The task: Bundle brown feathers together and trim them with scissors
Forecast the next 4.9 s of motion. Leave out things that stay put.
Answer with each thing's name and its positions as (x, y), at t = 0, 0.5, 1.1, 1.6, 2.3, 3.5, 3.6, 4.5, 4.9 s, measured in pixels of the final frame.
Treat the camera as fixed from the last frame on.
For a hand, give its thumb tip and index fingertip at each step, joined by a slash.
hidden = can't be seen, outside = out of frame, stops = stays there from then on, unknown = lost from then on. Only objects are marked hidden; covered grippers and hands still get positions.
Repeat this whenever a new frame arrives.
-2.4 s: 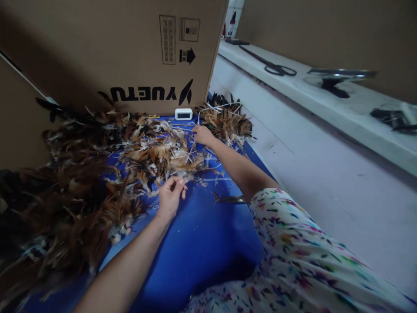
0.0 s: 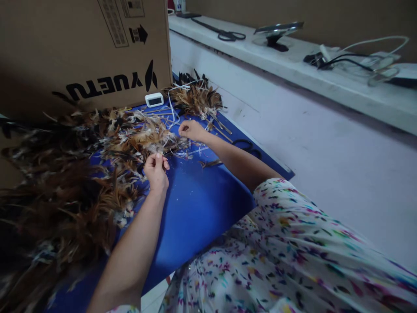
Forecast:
small bundle of brown feathers: (157, 148) (156, 147) (156, 147) (157, 146) (159, 145) (167, 146) (167, 147) (173, 150) (170, 150)
white tying string: (175, 136) (177, 135) (193, 135) (207, 128) (221, 115) (181, 145) (179, 148) (175, 158) (181, 157)
left hand: (162, 152)/(161, 158) (160, 151)/(159, 157) (159, 152)/(158, 158) (161, 153)/(159, 157) (165, 152)/(161, 158) (171, 154)/(168, 160) (171, 154)/(168, 160) (174, 156)/(174, 162) (171, 155)/(173, 162)
right hand: (180, 134)/(178, 135) (183, 134)/(183, 135) (210, 137)/(212, 137) (231, 124)/(234, 126) (265, 103)/(263, 100) (186, 149)/(184, 147) (183, 151)/(182, 148) (178, 159)/(175, 148) (189, 160)/(186, 157)

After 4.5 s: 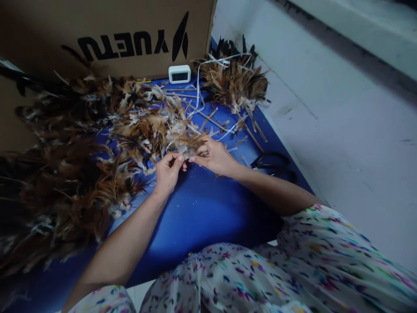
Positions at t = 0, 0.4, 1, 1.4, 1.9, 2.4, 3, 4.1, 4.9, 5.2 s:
small bundle of brown feathers: (186, 147) (182, 146) (197, 162) (194, 151) (191, 150) (191, 148) (196, 146) (196, 147) (196, 150) (196, 152)
left hand: (185, 156)/(184, 162) (182, 154)/(182, 160) (195, 169)/(197, 174) (186, 160)/(187, 167) (182, 157)/(184, 162) (184, 160)/(186, 164) (191, 163)/(191, 165) (192, 162)/(187, 154) (187, 162)/(186, 162) (187, 165)/(188, 164)
right hand: (189, 160)/(189, 145) (202, 163)/(199, 158) (194, 156)/(194, 158) (192, 152)/(195, 152) (192, 161)/(187, 161) (191, 159)/(187, 159) (191, 157)/(200, 163) (191, 157)/(201, 162) (190, 162)/(200, 165) (188, 164)/(197, 167)

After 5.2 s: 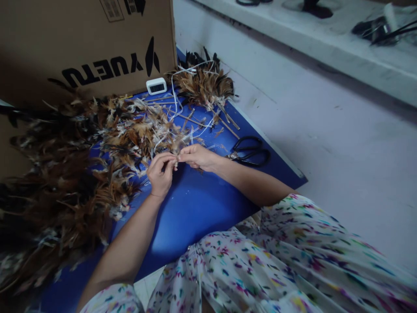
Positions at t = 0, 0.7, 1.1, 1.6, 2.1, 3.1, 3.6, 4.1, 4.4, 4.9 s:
small bundle of brown feathers: (179, 148) (182, 152) (185, 160) (187, 160) (190, 161) (188, 169) stops
white tying string: (177, 158) (179, 158) (184, 157) (183, 157) (183, 150) stops
left hand: (174, 160)/(175, 159) (177, 158)/(177, 160) (181, 159)/(174, 158) (185, 161)/(180, 162) (188, 164)/(183, 165) (187, 167)/(181, 165) stops
right hand: (174, 159)/(183, 161) (180, 160)/(181, 161) (191, 152)/(189, 156) (188, 152)/(186, 155) (184, 138)/(181, 143) (189, 162)/(188, 166) (189, 163)/(184, 165) (191, 159)/(189, 162) (189, 164)/(184, 165) (189, 163)/(186, 166)

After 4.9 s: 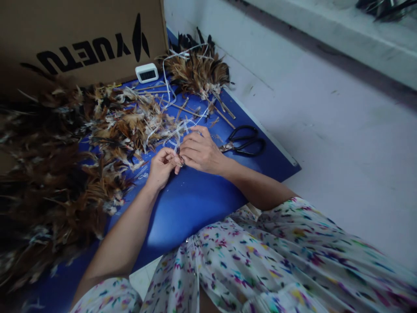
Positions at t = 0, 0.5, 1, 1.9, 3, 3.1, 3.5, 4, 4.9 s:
small bundle of brown feathers: (183, 159) (183, 159) (182, 158) (186, 157) (187, 154) (187, 154) (186, 155) (186, 158) (193, 148)
left hand: (182, 159)/(176, 157) (183, 158)/(177, 159) (182, 158)/(175, 157) (181, 157)/(171, 156) (180, 155)/(167, 153) (180, 155)/(168, 153) (178, 153)/(166, 154) (176, 152)/(163, 152) (173, 152)/(173, 153)
right hand: (182, 155)/(180, 157) (184, 155)/(181, 157) (183, 158)/(178, 161) (183, 155)/(181, 157) (178, 155)/(179, 157) (179, 155)/(180, 157) (184, 154)/(183, 156) (188, 155)/(187, 158) (194, 139)/(193, 139)

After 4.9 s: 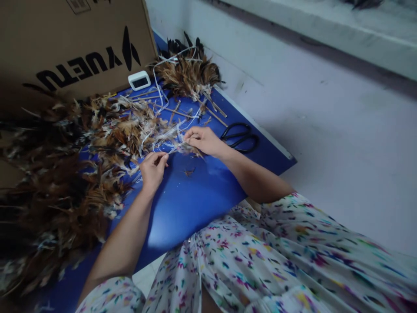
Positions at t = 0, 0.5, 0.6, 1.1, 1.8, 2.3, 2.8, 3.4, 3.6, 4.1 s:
white tying string: (172, 150) (174, 152) (174, 151) (172, 153) (167, 149) (164, 151) (164, 152) (164, 152) (164, 152) (168, 155)
black-handled scissors: (225, 142) (225, 144) (226, 143) (233, 151) (214, 171) (203, 173) (198, 171) (196, 170) (196, 170) (226, 162)
left hand: (168, 155)/(168, 156) (169, 158)/(169, 159) (168, 158)/(168, 159) (167, 158)/(168, 160) (161, 153)/(161, 155) (161, 154)/(161, 155) (165, 155)/(164, 158) (167, 156)/(164, 158) (167, 156)/(165, 158) (163, 154)/(157, 149)
right hand: (187, 141)/(186, 141) (241, 141)/(228, 137) (240, 143)/(226, 137) (250, 155)/(231, 142) (214, 174)/(206, 171) (200, 171)/(195, 175) (193, 163)/(191, 174) (190, 167)/(191, 175) (190, 167)/(190, 175) (219, 171)/(217, 161)

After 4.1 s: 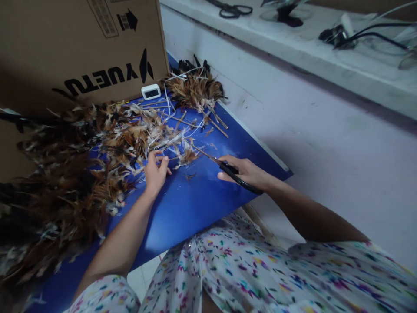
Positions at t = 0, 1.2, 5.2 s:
white tying string: (172, 158) (165, 162) (160, 157)
black-handled scissors: (225, 167) (238, 161) (237, 162)
left hand: (167, 157)/(162, 152) (169, 161)/(164, 165) unknown
right hand: (218, 175)/(217, 167) (240, 167)/(240, 157) (247, 40)/(294, 33)

